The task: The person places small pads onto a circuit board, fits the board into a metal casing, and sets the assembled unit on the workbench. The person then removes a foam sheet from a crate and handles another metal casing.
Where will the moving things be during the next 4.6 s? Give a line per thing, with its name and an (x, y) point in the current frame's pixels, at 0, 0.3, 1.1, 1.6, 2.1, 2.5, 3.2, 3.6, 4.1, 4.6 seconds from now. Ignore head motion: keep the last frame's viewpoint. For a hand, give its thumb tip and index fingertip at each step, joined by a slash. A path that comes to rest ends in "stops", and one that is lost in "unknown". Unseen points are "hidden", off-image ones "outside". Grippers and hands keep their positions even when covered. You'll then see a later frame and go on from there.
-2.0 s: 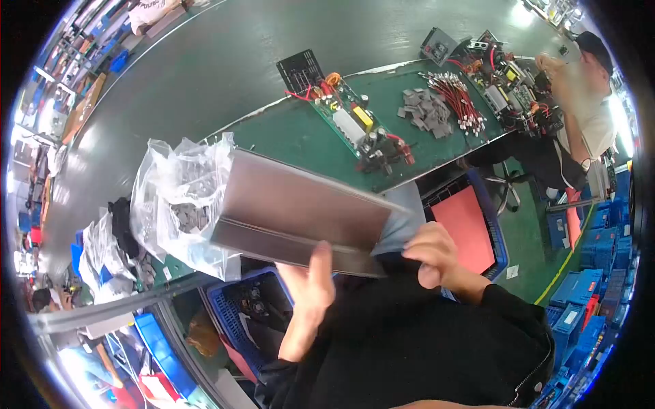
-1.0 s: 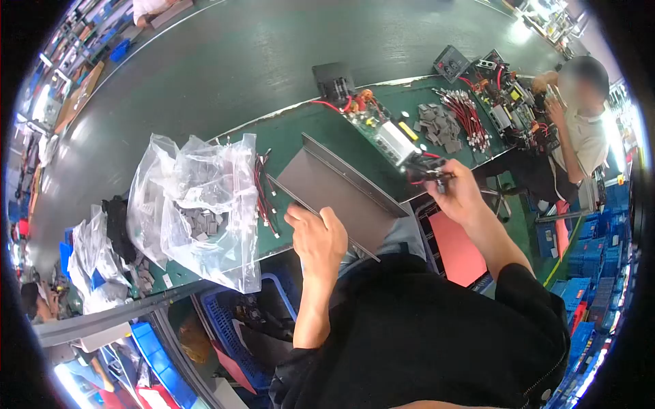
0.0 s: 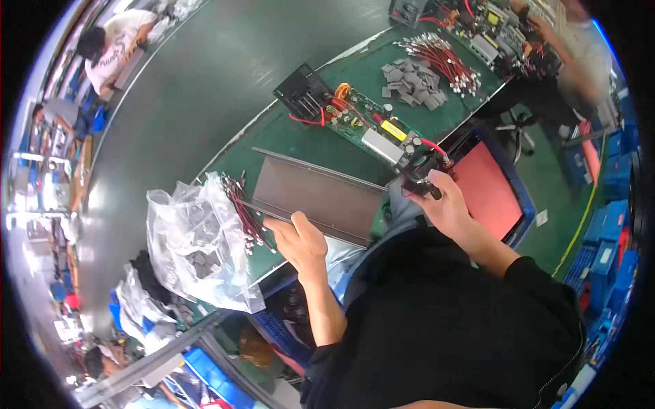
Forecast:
gray metal casing: (315, 198) (317, 198) (327, 198) (318, 197) (319, 177) (322, 176) (323, 176) (323, 178) (316, 186) (303, 164)
green circuit board with fan and end panels: (372, 131) (376, 134) (382, 133) (380, 128) (381, 128) (381, 129) (380, 128) (378, 124) (379, 123) (386, 130)
left hand: (300, 221)/(299, 218) (299, 220)/(298, 220) (290, 185)/(261, 181) (276, 167)/(268, 159) (271, 164)/(267, 161) (277, 166)/(266, 162) (301, 167)/(267, 160) (321, 157)/(297, 150) (283, 159)/(264, 158) (283, 190)/(302, 188)
right hand: (435, 173)/(421, 163) (437, 190)/(426, 177) (440, 170)/(435, 161) (442, 163)/(429, 154) (444, 196)/(448, 162) (443, 202)/(446, 168) (438, 205)/(435, 176) (438, 197)/(432, 174) (471, 145)/(442, 144) (454, 142)/(436, 142)

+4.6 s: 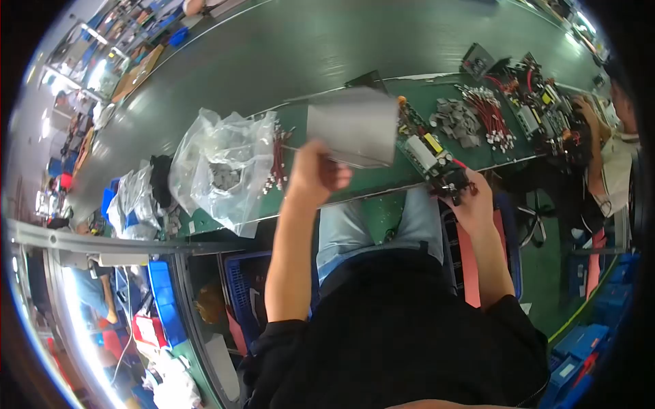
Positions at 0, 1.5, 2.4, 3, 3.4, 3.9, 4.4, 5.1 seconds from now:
gray metal casing: (352, 128) (354, 153) (365, 141) stops
green circuit board with fan and end panels: (422, 143) (443, 121) (452, 173) (454, 207) (454, 205) (450, 205) (448, 206) (441, 207)
left hand: (326, 144)/(340, 151) (345, 165)/(337, 177) (320, 135)/(342, 133) (408, 150)/(396, 153) (408, 150)/(397, 149) (399, 149)/(388, 146) (390, 154)/(374, 148) (386, 149)/(367, 143)
right hand: (471, 173)/(457, 168) (507, 173)/(499, 144) (531, 247)/(512, 202) (497, 276)/(490, 239) (491, 263)/(477, 231) (487, 266)/(475, 237) (488, 267)/(477, 240) (478, 262)/(464, 241)

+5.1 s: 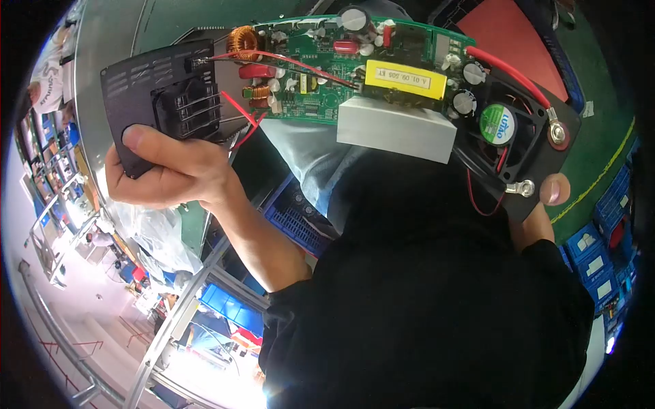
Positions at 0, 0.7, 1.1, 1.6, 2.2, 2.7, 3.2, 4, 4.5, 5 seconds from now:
gray metal casing: (227, 87) (227, 87) (227, 87) (227, 87) (227, 87) (227, 87) (155, 83) (175, 116) stops
green circuit board with fan and end panels: (353, 77) (360, 54) (351, 51) (345, 70) (342, 53) (335, 51) (336, 48) (329, 62) (310, 45) (282, 40)
left hand: (129, 129)/(120, 145) (128, 131)/(121, 140) (141, 145)/(118, 160) (174, 144)/(122, 172) (129, 153)/(123, 152) (168, 53)/(170, 9) (203, 52)/(221, 25) (111, 148)/(103, 147) (135, 151)/(127, 154) (208, 152)/(202, 148)
right hand: (531, 142)/(483, 86) (541, 144)/(499, 99) (538, 179)/(499, 142) (515, 192)/(482, 172) (534, 156)/(493, 119) (555, 130)/(455, 37) (554, 135)/(457, 50) (541, 137)/(452, 67) (524, 87)/(433, 31) (525, 54)/outside

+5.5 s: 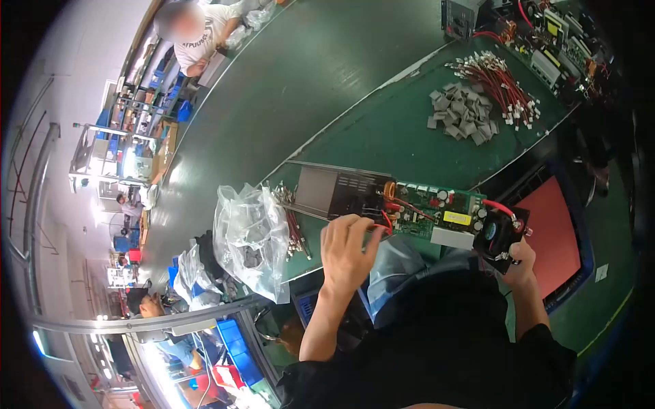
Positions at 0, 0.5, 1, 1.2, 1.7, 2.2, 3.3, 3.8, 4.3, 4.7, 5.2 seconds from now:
gray metal casing: (330, 192) (330, 193) (326, 193) (336, 194) (341, 192) (343, 181) (346, 183) (342, 184) (326, 129) (323, 122) (323, 122)
green circuit board with fan and end panels: (432, 213) (432, 212) (430, 213) (435, 213) (445, 215) (441, 204) (439, 205) (437, 204) (379, 191) (377, 185) (369, 189)
left hand: (380, 230)/(371, 221) (384, 232)/(368, 216) (335, 219)/(317, 203) (299, 179)/(281, 186) (293, 179)/(287, 194) (280, 184)/(289, 183) (371, 208)/(350, 207) (315, 182)/(289, 184) (290, 127)/(282, 128) (313, 199)/(315, 197) (290, 128)/(275, 152)
right hand: (514, 247)/(488, 211) (513, 248)/(485, 206) (511, 248)/(481, 208) (516, 246)/(489, 214) (527, 252)/(501, 209) (521, 241)/(494, 203) (520, 239)/(493, 203) (516, 240)/(488, 202) (407, 260)/(412, 239) (412, 264)/(408, 248) (407, 252)/(414, 227)

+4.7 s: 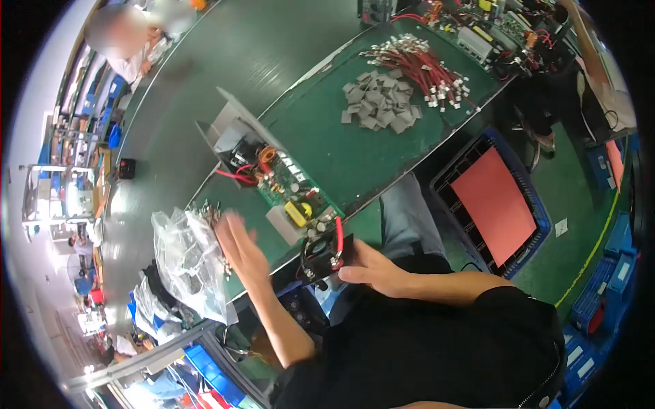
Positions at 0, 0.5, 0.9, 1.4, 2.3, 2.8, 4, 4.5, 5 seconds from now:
gray metal casing: (237, 133) (237, 133) (234, 135) (235, 135) (224, 138) (228, 136) (234, 143) stops
green circuit board with fan and end panels: (292, 194) (285, 199) (281, 199) (288, 203) (283, 199) (285, 204) (282, 209) (280, 216) (283, 220)
left hand: (230, 220)/(234, 215) (201, 148)/(192, 174) (207, 136)/(215, 145) (206, 134)/(214, 146) (208, 137)/(214, 155) (214, 139)/(224, 148) (331, 273)/(311, 250) (318, 274)/(305, 251) (315, 274)/(313, 247)
right hand: (342, 269)/(337, 251) (335, 257)/(340, 228) (332, 264)/(331, 233) (332, 267)/(334, 234) (329, 248)/(344, 207) (335, 267)/(336, 208) (348, 156)/(346, 136) (353, 136)/(351, 129) (278, 243)/(285, 231)

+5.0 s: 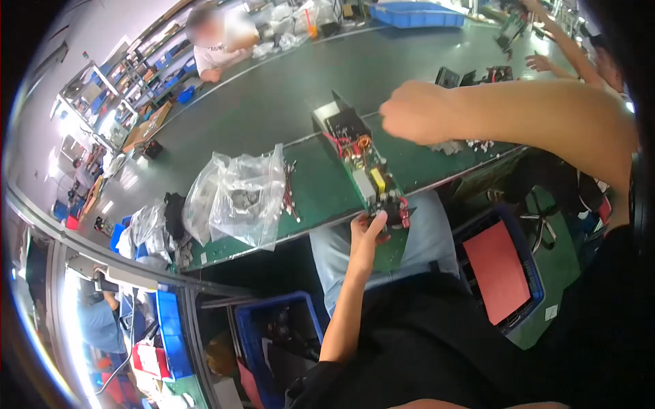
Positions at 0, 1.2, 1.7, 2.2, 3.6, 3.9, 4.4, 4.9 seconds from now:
green circuit board with fan and end panels: (368, 170) (370, 175) (367, 191) (368, 188) (371, 178) stops
small gray pad: hidden (399, 125) (386, 158) (382, 157) (380, 156) (379, 156) (379, 154) (383, 164)
left hand: (382, 213)/(372, 212) (356, 216)/(369, 218) (364, 213)/(360, 220) (364, 212)/(359, 219) (366, 209)/(365, 214) stops
right hand: (410, 129)/(413, 127) (399, 131)/(396, 127) (393, 158)/(393, 154) (395, 160)/(387, 156) (384, 148)/(385, 144) (387, 147)/(382, 144) (395, 155)/(382, 146) (414, 138)/(409, 132)

